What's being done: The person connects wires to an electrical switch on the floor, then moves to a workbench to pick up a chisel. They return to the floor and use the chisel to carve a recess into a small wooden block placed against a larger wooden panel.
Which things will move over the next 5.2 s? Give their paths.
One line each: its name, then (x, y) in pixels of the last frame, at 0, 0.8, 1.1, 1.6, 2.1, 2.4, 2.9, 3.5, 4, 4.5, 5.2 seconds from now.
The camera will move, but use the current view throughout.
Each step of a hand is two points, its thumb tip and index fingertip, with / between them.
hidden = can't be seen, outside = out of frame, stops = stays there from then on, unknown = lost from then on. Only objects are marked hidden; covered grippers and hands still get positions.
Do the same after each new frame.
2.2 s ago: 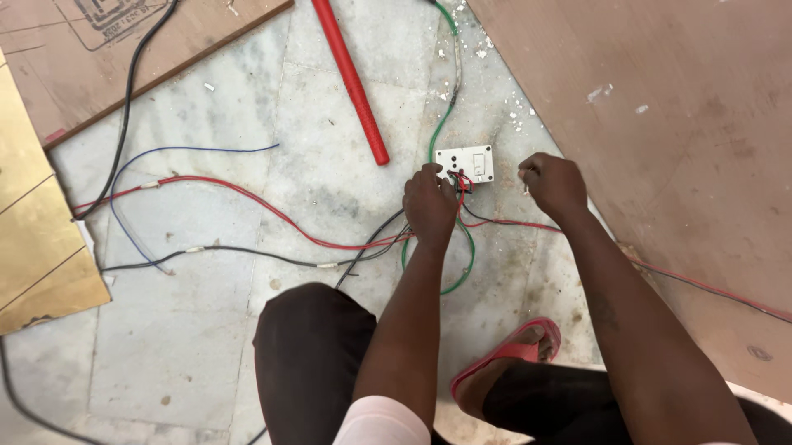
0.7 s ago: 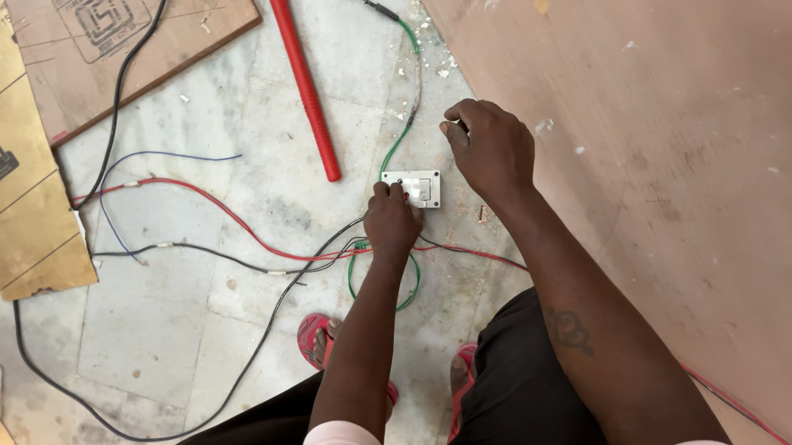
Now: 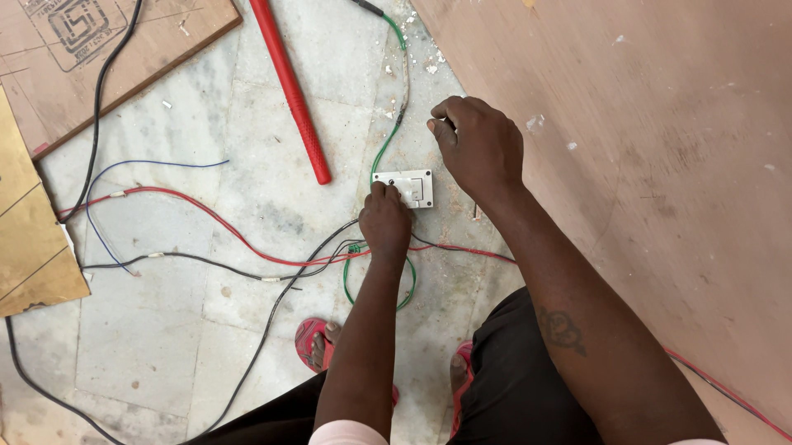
white electrical switch socket: (405, 189) (408, 189) (408, 190) (390, 201) (390, 201) (390, 201) (390, 201) (396, 191) (394, 193) (398, 190) (383, 188)
thick black cable: (247, 368) (247, 368) (247, 368) (246, 340) (240, 367) (227, 392) (201, 436) (190, 433) (190, 432) (189, 426) (199, 420)
left hand: (399, 203)/(395, 198) (400, 199)/(395, 192) (407, 197)/(392, 189) (376, 190)/(359, 183) (358, 211)/(356, 212) (349, 213)/(348, 214) (359, 212)/(359, 212) (390, 220)/(381, 215) (368, 205)/(368, 203) (388, 203)/(381, 204) (405, 216)/(391, 209)
right hand: (433, 124)/(440, 119) (424, 124)/(430, 120) (412, 130)/(419, 125) (369, 139)/(376, 134) (348, 152)/(366, 151) (334, 155)/(358, 158) (360, 140)/(367, 137) (424, 186)/(426, 183) (421, 189)/(429, 186) (425, 190)/(429, 187) (411, 190)/(407, 191)

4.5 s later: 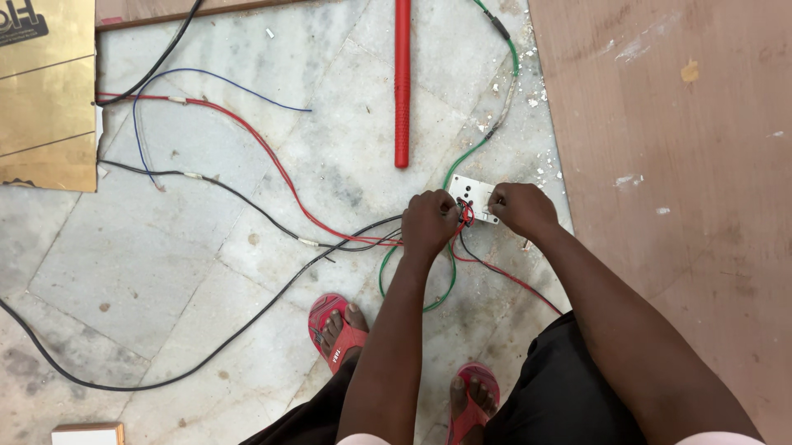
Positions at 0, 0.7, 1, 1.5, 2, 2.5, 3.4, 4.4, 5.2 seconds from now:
white electrical switch socket: (474, 200) (465, 193) (464, 191) (460, 193) (455, 192) (454, 191) (455, 192) (471, 193) (463, 187)
thick black cable: (192, 371) (200, 367) (202, 366) (194, 370) (179, 374) (181, 371) (180, 379) (247, 328) (299, 269)
left hand: (459, 209)/(451, 208) (468, 226)/(458, 216) (468, 225)/(458, 217) (465, 229)/(449, 216) (461, 225)/(456, 221) (463, 224)/(457, 221) (422, 188)/(413, 178) (450, 209)/(443, 210) (452, 199)/(447, 200)
right hand: (492, 209)/(495, 209) (480, 205)/(474, 205) (477, 208)/(470, 208) (464, 198)/(470, 199) (465, 200)/(469, 200) (466, 199)/(470, 199) (466, 197)/(466, 198) (473, 202)/(471, 199) (465, 187)/(468, 190)

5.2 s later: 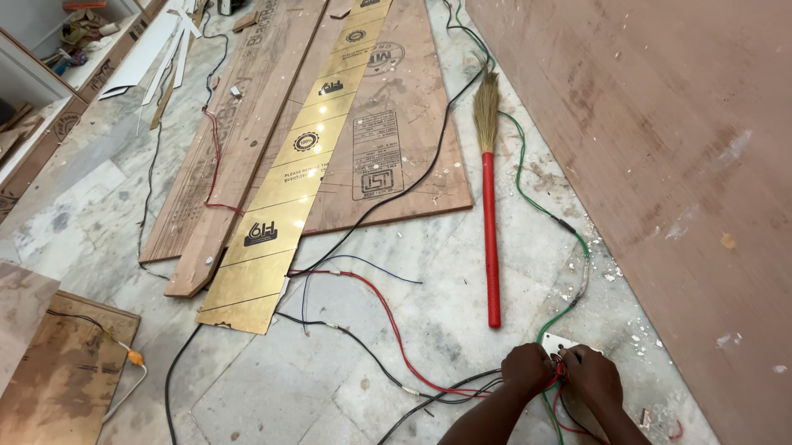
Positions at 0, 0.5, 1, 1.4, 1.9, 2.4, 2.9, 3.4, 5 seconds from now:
thick black cable: (402, 419) (400, 423) (400, 424) outside outside outside outside outside outside
left hand: (551, 365)/(547, 367) (551, 365)/(543, 367) (550, 372)/(547, 374) (558, 379)/(550, 375) (553, 374)/(552, 371) (558, 376)/(555, 373) (566, 377)/(557, 376) (559, 368)/(553, 368) outside
right hand: (563, 352)/(567, 358) (560, 363)/(567, 365) (563, 365)/(567, 361) (576, 360)/(581, 364) (576, 368)/(574, 364) (559, 369)/(567, 373) (567, 370)/(573, 372) (570, 363)/(574, 365) unknown

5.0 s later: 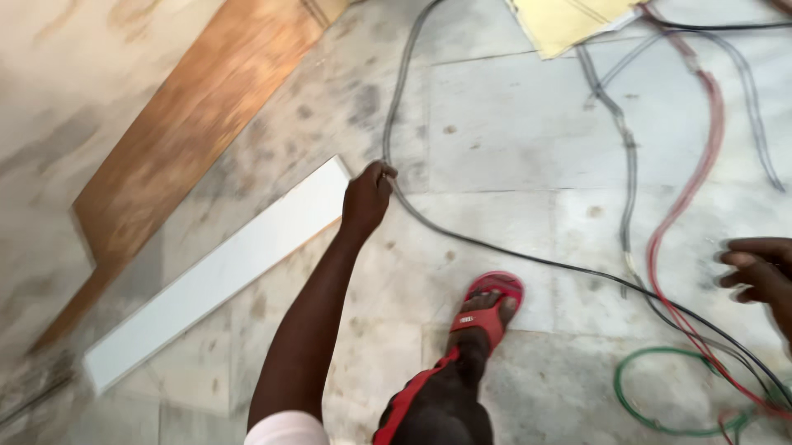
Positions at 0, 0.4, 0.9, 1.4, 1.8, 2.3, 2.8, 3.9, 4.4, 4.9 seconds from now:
left hand: (391, 179)/(395, 172) (720, 327)/(728, 319) outside outside outside unknown

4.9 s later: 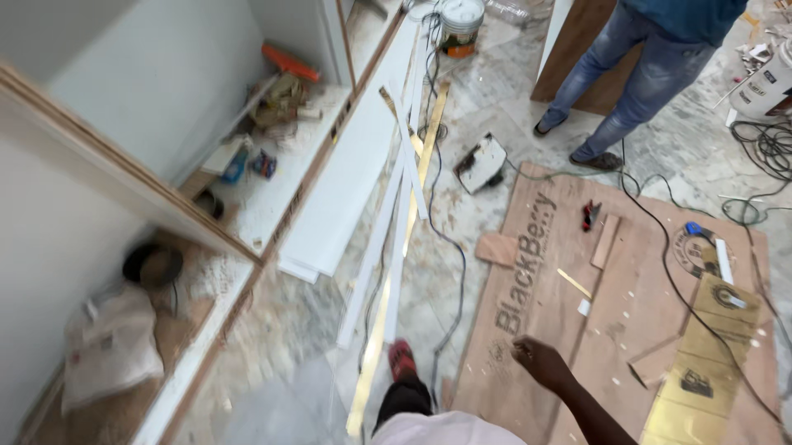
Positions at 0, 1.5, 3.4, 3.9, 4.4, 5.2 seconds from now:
left hand: (304, 412)/(301, 414) outside unknown
right hand: (510, 350)/(515, 342) (483, 30)/(486, 39) outside outside outside outside

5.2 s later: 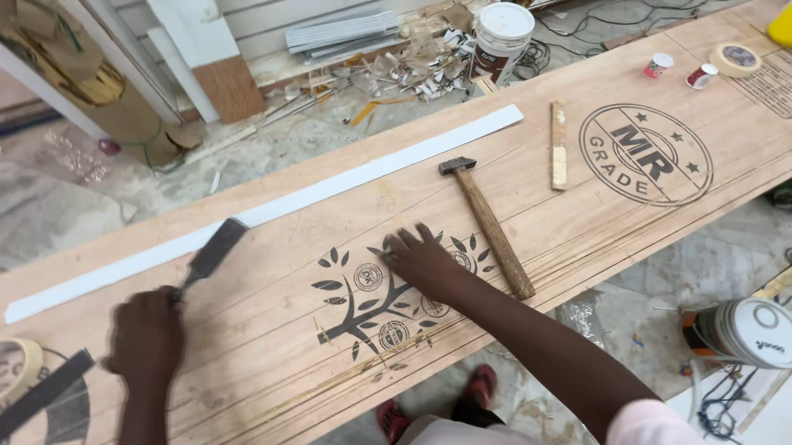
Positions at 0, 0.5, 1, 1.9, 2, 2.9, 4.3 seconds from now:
wooden-handled chisel: (186, 287) (536, 318) (712, 352) outside outside outside outside
left hand: (180, 305)/(173, 289) (534, 343)/(514, 323) (689, 263)/(688, 265) outside outside outside outside
right hand: (407, 272)/(379, 252) (554, 257)/(534, 248) (681, 288)/(657, 279) (767, 296)/(739, 290) (773, 292)/(745, 286) outside outside

